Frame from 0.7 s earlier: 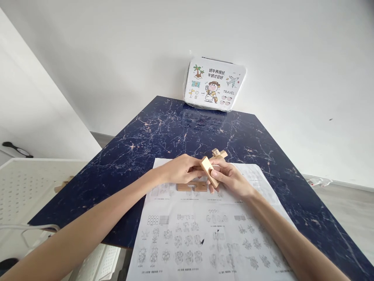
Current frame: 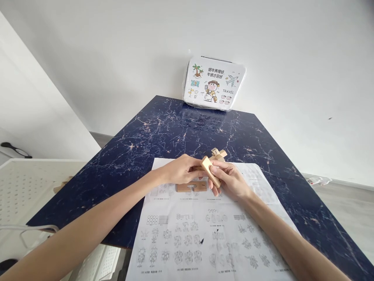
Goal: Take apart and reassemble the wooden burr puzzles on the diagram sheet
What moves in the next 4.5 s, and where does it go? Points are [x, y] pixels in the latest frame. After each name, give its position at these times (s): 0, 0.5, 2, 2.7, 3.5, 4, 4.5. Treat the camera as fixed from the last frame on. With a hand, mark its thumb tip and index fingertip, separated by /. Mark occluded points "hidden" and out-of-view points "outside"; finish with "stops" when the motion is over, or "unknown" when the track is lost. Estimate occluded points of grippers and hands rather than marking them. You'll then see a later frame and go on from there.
flat wooden piece with oval slot: [211, 172] [213, 171] [216, 167] [197, 174] [194, 176] [199, 178] [200, 183]
flat notched wooden piece: [191, 187] [191, 187] [191, 187] [191, 187] [191, 187] [194, 193] [194, 196]
flat wooden piece with T-shaped slot: [198, 168] [201, 167] [202, 165] [198, 154] [201, 161] hidden hidden
left hand: [209, 173]/[210, 179] [210, 173]/[211, 179] [211, 169]/[215, 173] [199, 156]/[203, 155] [208, 165]/[206, 162] [214, 193]/[204, 190] [212, 198]/[210, 184]
right hand: [210, 168]/[202, 171] [212, 166]/[206, 174] [218, 164]/[210, 173] [198, 172]/[196, 172] [200, 172]/[198, 172] [207, 165]/[202, 164] unknown

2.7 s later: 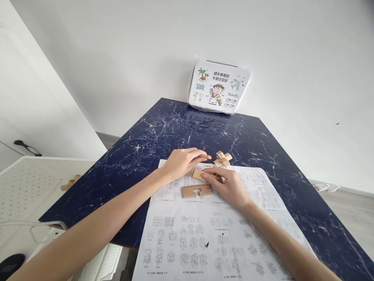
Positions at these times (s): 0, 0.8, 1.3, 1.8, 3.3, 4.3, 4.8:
flat wooden piece with oval slot: [203, 176] [200, 178] [205, 180] [206, 185] [188, 163] [185, 155] [185, 155]
flat notched wooden piece: [196, 190] [196, 190] [200, 195] [199, 198] hidden [177, 163] [177, 163]
flat wooden piece with T-shaped slot: [203, 156] [207, 163] hidden hidden [152, 157] stops
left hand: [205, 158]/[208, 157] [214, 167]/[212, 164] [220, 195]/[210, 192] [217, 200]/[215, 186] [198, 166]/[199, 165] [206, 172]/[193, 179] [205, 176]/[193, 181]
right hand: [204, 174]/[201, 174] [205, 174]/[203, 174] [212, 167]/[207, 166] unknown

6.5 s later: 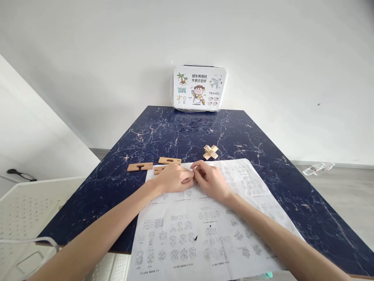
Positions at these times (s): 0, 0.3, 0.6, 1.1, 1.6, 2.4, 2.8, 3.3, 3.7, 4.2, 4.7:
right hand: [195, 171]/[191, 171] [195, 171]/[191, 172] [195, 171]/[191, 172] [195, 171]/[191, 171] [195, 171]/[191, 171] [195, 171]/[192, 172] [195, 171]/[192, 168] [196, 171]/[193, 163] stops

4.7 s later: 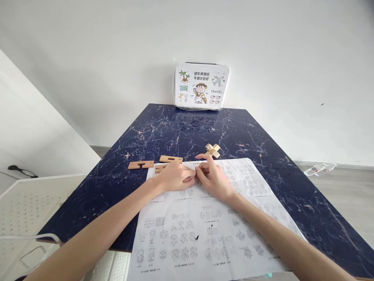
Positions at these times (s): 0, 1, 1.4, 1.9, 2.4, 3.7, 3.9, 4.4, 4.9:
cross-shaped wooden burr puzzle: [213, 151] [213, 151] [212, 150] [200, 157] [198, 163] [195, 156] stops
left hand: [192, 175]/[183, 183] [191, 176]/[182, 183] [191, 176]/[182, 183] [192, 168]/[183, 175] [203, 173]/[200, 155] [196, 164]/[199, 150] [196, 166]/[199, 150] [200, 166]/[198, 150] [201, 166]/[197, 147]
right hand: [197, 169]/[196, 161] [202, 163]/[204, 154] [208, 156]/[212, 149] [207, 153]/[207, 158] [208, 156]/[205, 162] [197, 164]/[204, 175] [196, 165]/[202, 178] [198, 166]/[204, 174] [197, 165]/[197, 168]

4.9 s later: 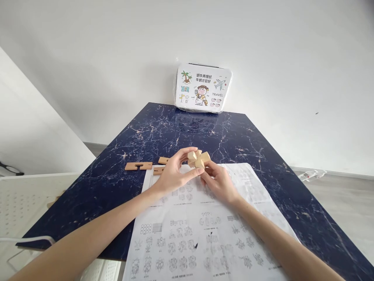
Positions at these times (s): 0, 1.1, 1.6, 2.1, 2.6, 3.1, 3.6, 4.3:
cross-shaped wooden burr puzzle: [199, 159] [198, 162] [198, 163] [188, 154] [194, 165] [195, 165] [194, 170] [195, 174]
left hand: [204, 170]/[199, 151] [204, 172]/[203, 159] [198, 162]/[199, 170] [186, 149]/[185, 160] [199, 163]/[198, 156] [204, 179]/[198, 158] [202, 183]/[198, 166] [200, 188]/[195, 173]
right hand: [198, 169]/[198, 172] [197, 170]/[200, 177] [193, 173]/[198, 168] [191, 175]/[197, 178] [203, 162]/[199, 169] [204, 162]/[201, 170] [200, 167]/[201, 170] [194, 176]/[197, 174]

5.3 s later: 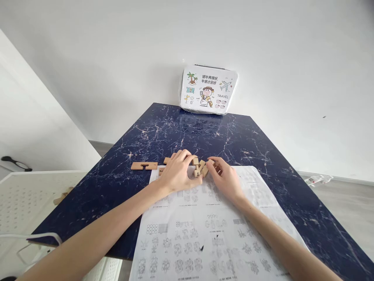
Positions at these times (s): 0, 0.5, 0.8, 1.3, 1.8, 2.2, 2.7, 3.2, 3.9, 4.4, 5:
cross-shaped wooden burr puzzle: [199, 167] [196, 165] [195, 167] [195, 166] [195, 168] [196, 167] [196, 168] [195, 168] [195, 168] [190, 166] [190, 166]
left hand: [200, 177]/[199, 163] [199, 170]/[201, 158] [201, 175]/[202, 161] [200, 173]/[201, 163] [199, 175]/[201, 163] [198, 175]/[202, 163] [199, 176]/[201, 163] [198, 175]/[202, 163] [199, 177]/[203, 161] [160, 193]/[158, 168] [150, 202]/[149, 184]
right hand: [208, 163]/[207, 162] [204, 167]/[201, 163] [205, 169]/[198, 165] [207, 169]/[202, 171] [206, 176]/[203, 180] [205, 179]/[203, 185] [206, 180]/[203, 185] [205, 180]/[203, 185] [204, 180]/[202, 185] stops

